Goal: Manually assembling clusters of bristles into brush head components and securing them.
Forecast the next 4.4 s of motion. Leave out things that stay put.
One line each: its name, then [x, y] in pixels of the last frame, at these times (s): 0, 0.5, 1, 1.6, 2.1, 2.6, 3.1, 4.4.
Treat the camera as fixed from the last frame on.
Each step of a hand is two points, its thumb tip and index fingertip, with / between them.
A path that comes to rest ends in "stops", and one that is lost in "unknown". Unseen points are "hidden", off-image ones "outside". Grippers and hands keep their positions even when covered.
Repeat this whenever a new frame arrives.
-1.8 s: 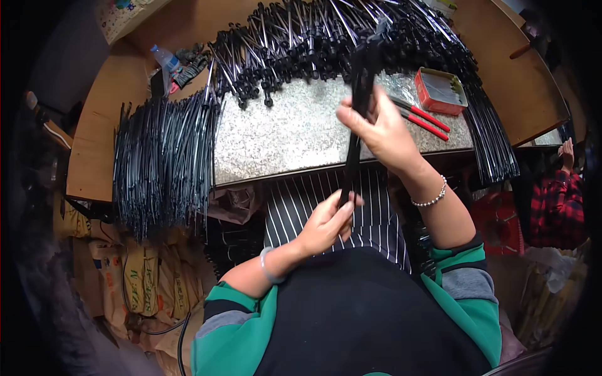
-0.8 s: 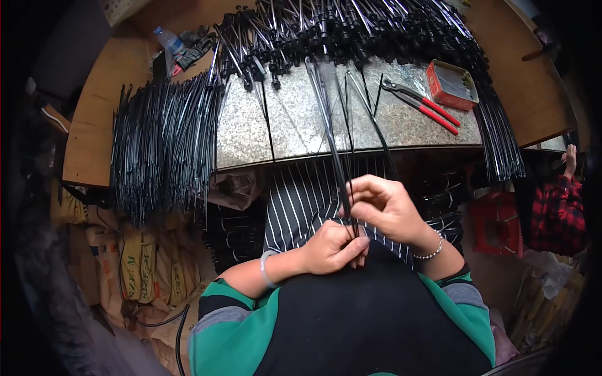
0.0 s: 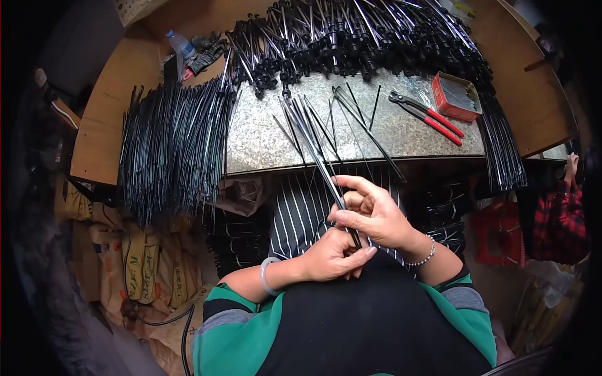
bundle of black folding umbrella ribs: [322, 169] [348, 156] [496, 142] [363, 116] [344, 86] [373, 88] [322, 57] [378, 72]
single black folding umbrella rib: [368, 133] [365, 133] [350, 122] [359, 123] stops
left hand: [372, 252]/[360, 268] [314, 192]/[322, 198] [316, 180]/[314, 179] [345, 70]/[326, 29] outside [334, 33]/outside outside [367, 48]/[351, 6]
right hand: [340, 211]/[334, 185] [394, 203]/[379, 189] [512, 239]/[503, 219] [418, 202]/[402, 180] [421, 201]/[413, 184] [418, 178]/[399, 167] [437, 146]/[412, 142] [398, 77]/[380, 94]

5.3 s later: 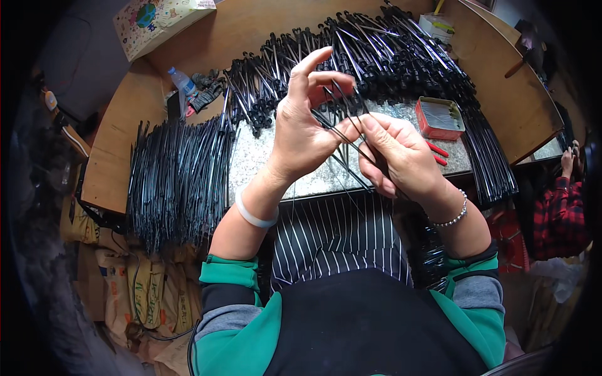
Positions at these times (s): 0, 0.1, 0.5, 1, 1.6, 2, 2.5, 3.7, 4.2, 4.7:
bundle of black folding umbrella ribs: [353, 122] [356, 126] [359, 128] [405, 106] [360, 126] [351, 141] [363, 123] [381, 116] [361, 148] [352, 169]
single black folding umbrella rib: [344, 166] [344, 166] [344, 166] [344, 166] [331, 142] [336, 143] [343, 144] [345, 125] hidden hidden
left hand: [369, 128]/[324, 49] [369, 127]/[326, 50] [351, 108]/[305, 43] [342, 212]/[359, 206] [357, 216]/[360, 212] [329, 138]/[332, 156] [325, 127]/[324, 143] [326, 164]/[318, 167] [357, 97]/[370, 103] [355, 161]/[360, 150]
right hand: [368, 117]/[346, 137] [371, 115]/[348, 136] [409, 179]/[386, 166] [425, 154]/[410, 134] [373, 187]/[363, 173] [367, 189]/[362, 190] [383, 172]/[377, 173] [405, 160]/[383, 158] [394, 218]/[388, 217] [384, 195]/[384, 189]

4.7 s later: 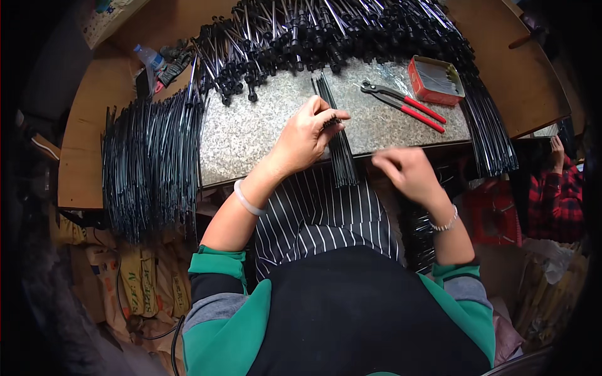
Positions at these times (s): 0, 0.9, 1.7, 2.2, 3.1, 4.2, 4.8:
thin silver binding wire: hidden hidden hidden [369, 130] [359, 134] [348, 135] [345, 138]
left hand: [339, 127]/[345, 115] [348, 144]/[371, 138] [345, 138]/[375, 134] [350, 140]/[374, 138] [351, 145]/[375, 138] stops
right hand: [374, 165]/[374, 158] [344, 132]/[333, 119] [415, 100]/[412, 95] [388, 139]/[379, 127] [377, 145]/[370, 131] [377, 148]/[360, 132] [376, 148]/[357, 131]

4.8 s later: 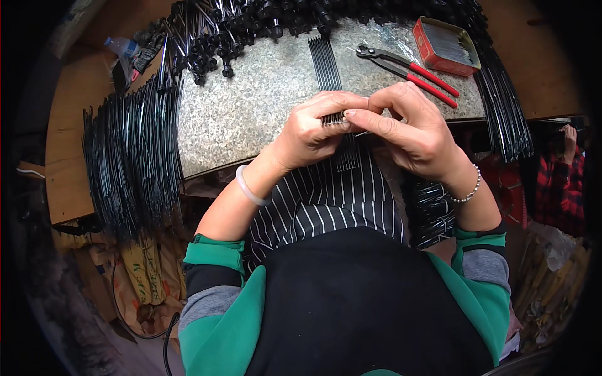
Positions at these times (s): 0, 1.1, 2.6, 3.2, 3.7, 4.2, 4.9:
bundle of black folding umbrella ribs: [334, 111] [340, 111] [297, 192] [296, 195] [300, 198] [303, 199] [339, 157]
thin silver binding wire: [337, 120] [332, 170] [254, 270] [249, 272] [249, 271] [253, 272] hidden
thin silver binding wire: hidden hidden [357, 121] [352, 125] [351, 125] [352, 126] [326, 130]
left hand: [346, 127]/[372, 121] [344, 140]/[355, 114] [301, 248]/[314, 201] [293, 254]/[308, 210] [294, 251]/[311, 215] [297, 254]/[312, 217] [354, 234]/[364, 187]
right hand: [377, 130]/[351, 112] [365, 167]/[343, 155] [375, 135]/[369, 124] [370, 138]/[362, 129] [365, 136]/[362, 127] [364, 133]/[365, 126] [380, 224]/[344, 157]

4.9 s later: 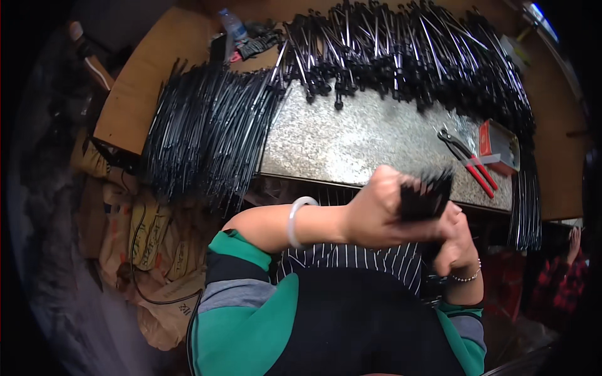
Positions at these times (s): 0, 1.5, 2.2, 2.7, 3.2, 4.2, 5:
bundle of black folding umbrella ribs: [425, 202] [444, 196] [435, 188] [436, 183] [433, 188] [431, 185] [426, 189]
thin silver binding wire: [423, 181] [435, 158] [423, 143] [420, 141] [442, 155] [442, 155] [436, 158]
metal umbrella shaft with black hub: hidden [405, 173] [410, 182] [411, 184] [421, 186] [423, 176] [424, 178]
left hand: [428, 252]/[439, 225] [402, 128]/[417, 99] [413, 147]/[413, 109] [420, 153]/[418, 114] [423, 151]/[431, 129] [426, 150]/[426, 127] [418, 150]/[437, 141]
right hand: [436, 256]/[417, 206] [433, 216]/[415, 206] [423, 209]/[405, 202] [425, 202]/[406, 199] [419, 197]/[412, 178] [426, 190]/[423, 180] [421, 192]/[421, 180]

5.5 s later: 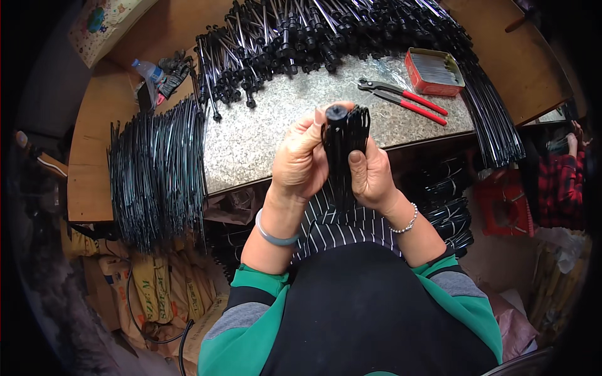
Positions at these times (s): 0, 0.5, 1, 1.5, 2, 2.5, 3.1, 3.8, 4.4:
bundle of black folding umbrella ribs: [346, 146] [348, 148] [344, 143] [343, 154] [345, 156] [340, 157] [340, 160] [340, 163] [317, 169]
thin silver binding wire: [349, 114] [356, 113] hidden hidden hidden hidden hidden hidden [331, 157]
metal umbrella shaft with black hub: [339, 141] [335, 139] [338, 136] [332, 145] [335, 146] [336, 147] [337, 153] [338, 154] [314, 163]
left hand: [312, 110]/[339, 97] [325, 117]/[322, 92] [327, 112]/[335, 91] [322, 124]/[322, 102] [320, 125]/[326, 104] [308, 127]/[318, 98] [308, 130]/[327, 105] [306, 121]/[339, 116] [345, 154]/[339, 133]
right hand: [344, 152]/[344, 143] [347, 153]/[344, 145] [347, 144]/[341, 135] [348, 153]/[355, 140] [350, 152]/[358, 145] [349, 152]/[354, 147] [353, 158]/[353, 150] [347, 148]/[342, 146] [338, 208]/[359, 147]

